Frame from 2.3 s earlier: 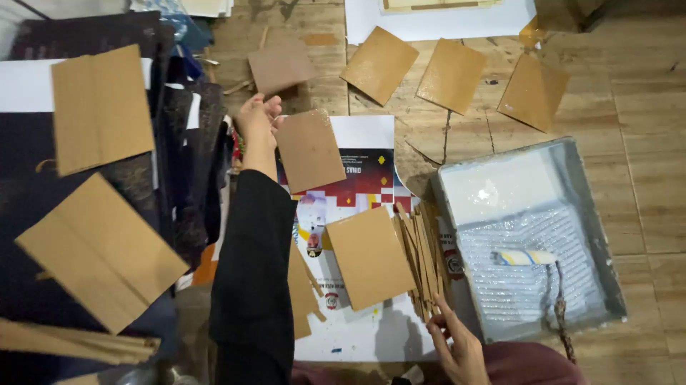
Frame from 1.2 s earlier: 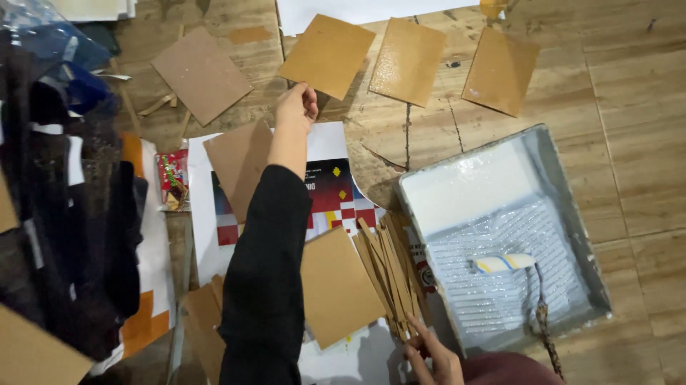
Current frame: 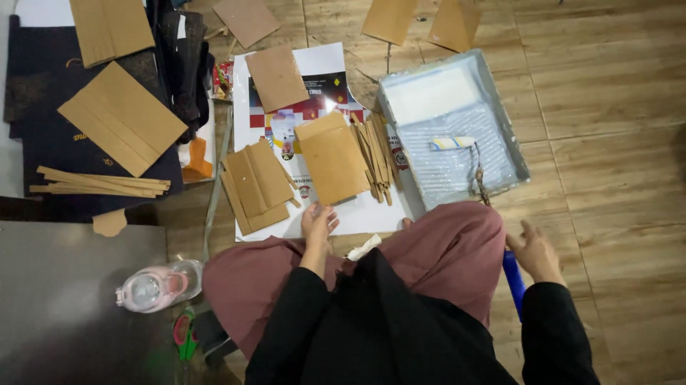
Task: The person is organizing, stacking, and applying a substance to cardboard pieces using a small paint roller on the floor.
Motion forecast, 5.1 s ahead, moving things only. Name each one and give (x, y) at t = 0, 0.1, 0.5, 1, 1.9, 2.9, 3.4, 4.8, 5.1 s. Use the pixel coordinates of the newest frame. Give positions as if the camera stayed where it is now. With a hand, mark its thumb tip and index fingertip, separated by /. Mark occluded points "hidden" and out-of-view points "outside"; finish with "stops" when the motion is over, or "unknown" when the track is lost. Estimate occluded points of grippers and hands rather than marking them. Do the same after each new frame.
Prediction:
small paint roller with blue handle: (480, 182) (480, 184) (499, 173) (388, 200) (372, 205) (366, 198) (378, 212) (404, 221) (409, 215)
brown cardboard rectangle: (334, 164) (335, 166) (336, 166) (337, 164) (336, 164) (335, 165) (336, 160) (335, 123) (331, 146)
left hand: (330, 208)/(317, 205) (325, 207)/(321, 206) (325, 209)/(324, 207) (328, 204)/(326, 203) (328, 206)/(326, 204) (327, 209)/(325, 206) (303, 210)/(307, 203) (309, 152)/(315, 152) (303, 158)/(309, 156)
right hand: (504, 237)/(521, 222) (499, 245)/(510, 225) (516, 232)/(515, 209) (424, 271)/(412, 232) (412, 272)/(397, 238) (399, 256)/(383, 223) (422, 290)/(406, 246) (453, 293)/(431, 257) (456, 292)/(434, 255)

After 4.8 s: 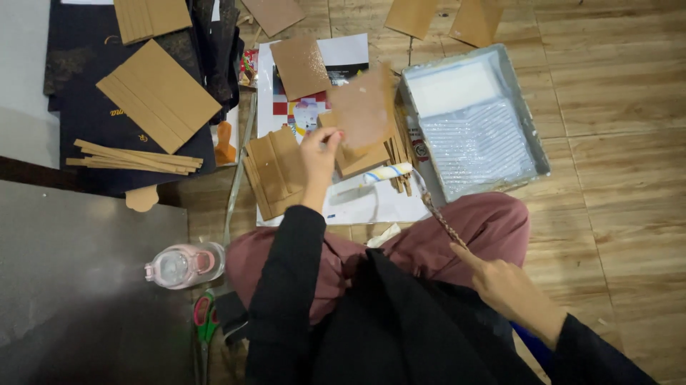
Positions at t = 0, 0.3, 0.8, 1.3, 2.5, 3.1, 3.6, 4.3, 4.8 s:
small paint roller with blue handle: (429, 203) (434, 198) (389, 174) (387, 176) (389, 172) (407, 165) (421, 183) (389, 119) (409, 167)
brown cardboard rectangle: (361, 108) (352, 133) (347, 137) stops
left hand: (337, 134)/(342, 135) (327, 143)/(332, 141) (317, 195)/(311, 186) (318, 195)/(314, 185) (316, 195)/(316, 186) (346, 181)/(345, 183) stops
right hand: (477, 274)/(455, 239) (479, 274)/(457, 238) (422, 236)/(404, 209) (424, 239)/(405, 201) (426, 236)/(409, 203) (438, 219)/(426, 190) (463, 246)/(445, 213) (416, 163)/(405, 140) (452, 224)/(430, 192)

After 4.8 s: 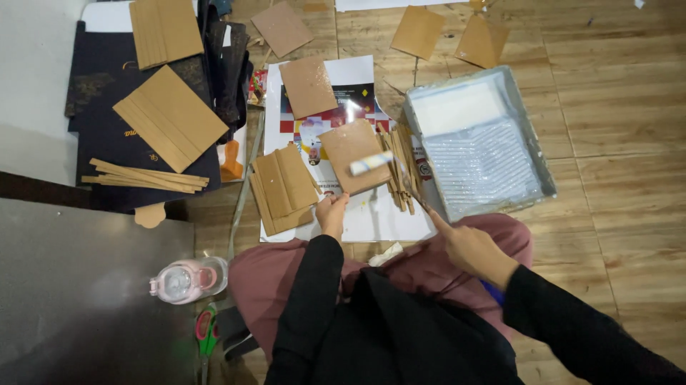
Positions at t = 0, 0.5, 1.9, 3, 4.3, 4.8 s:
small paint roller with blue handle: (411, 187) (518, 162) (519, 185) stops
brown cardboard rectangle: (356, 157) (356, 162) (357, 180) (352, 175) (335, 5) (342, 25)
left hand: (347, 197)/(345, 202) (347, 203)/(346, 207) (354, 221)/(354, 222) (345, 213)/(347, 214) (368, 213)/(361, 196) (369, 209)/(362, 194)
right hand: (452, 245)/(431, 212) (552, 235)/(551, 196) (378, 212)/(382, 212) (370, 193)/(376, 198) (352, 7)/(344, 4) (401, 40)/(408, 35)

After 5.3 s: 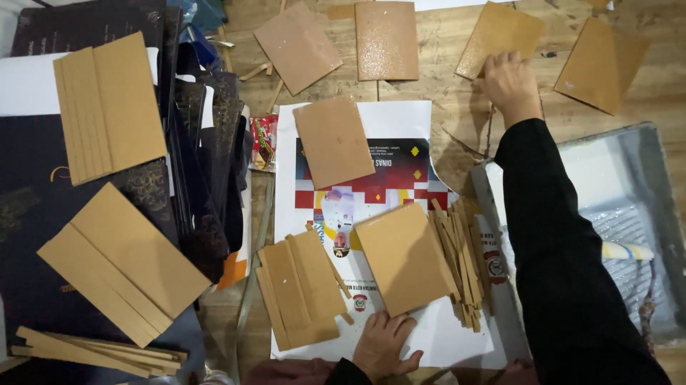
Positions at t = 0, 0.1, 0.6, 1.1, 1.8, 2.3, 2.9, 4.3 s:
small paint roller with blue handle: (646, 315) (646, 315) (646, 315) (646, 315) (646, 315) (646, 315) (662, 324) (443, 347)
brown cardboard rectangle: (499, 45) (499, 45) (481, 45) (429, 321) (420, 312) (415, 261) (412, 264) (406, 270)
left hand: (420, 354)/(411, 321) (420, 355)/(412, 323) (424, 359)/(417, 333) (418, 361)/(414, 338) (390, 334)/(390, 324) (394, 315)/(390, 310) (393, 317)/(390, 315) (385, 326)/(384, 324)
right hand: (473, 81)/(497, 61) (484, 70)/(497, 74) (506, 32)/(513, 24) (438, 371)/(452, 369) (427, 371)/(426, 368) outside outside/(671, 376) outside

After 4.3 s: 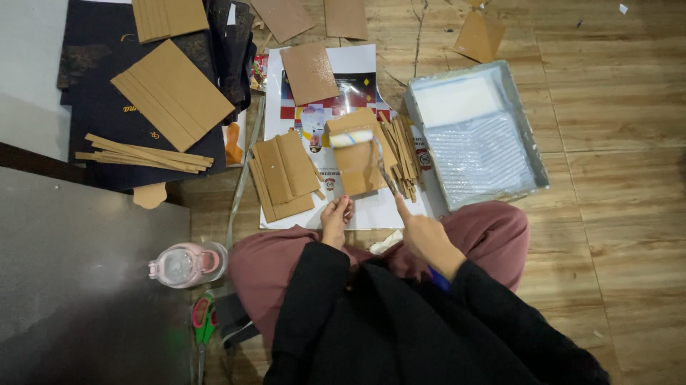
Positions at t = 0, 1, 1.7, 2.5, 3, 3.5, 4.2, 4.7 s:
small paint roller with blue handle: (385, 171) (394, 192) (402, 202) (400, 182) (393, 159) (410, 201) (412, 217) (405, 205)
right hand: (409, 229)/(398, 198) (427, 256)/(410, 222) (435, 263)/(420, 228) (430, 241)/(416, 211) (421, 205)/(406, 180) (438, 262)/(424, 231) (452, 274)/(432, 244) (438, 269)/(422, 233)

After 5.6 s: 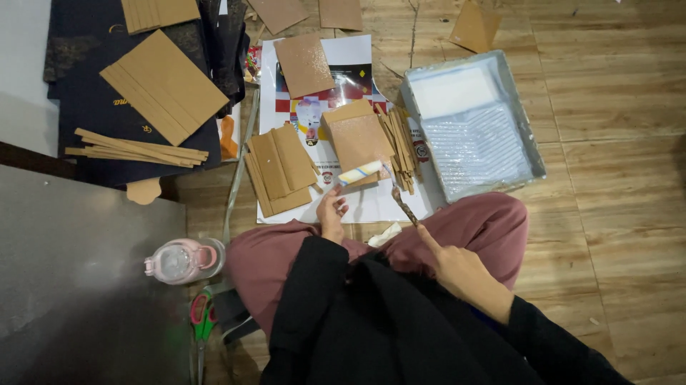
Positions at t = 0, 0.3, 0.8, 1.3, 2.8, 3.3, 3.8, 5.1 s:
small paint roller with blue handle: (399, 198) (406, 208) (411, 197) (415, 196) (413, 208) (390, 177) (424, 105) (506, 148)
right hand: (433, 262)/(421, 228) (446, 272)/(428, 236) (447, 259)/(431, 225) (446, 256)/(429, 221) (457, 264)/(432, 229) (421, 229)/(407, 202) (448, 158)/(439, 126) (398, 172)/(395, 172)

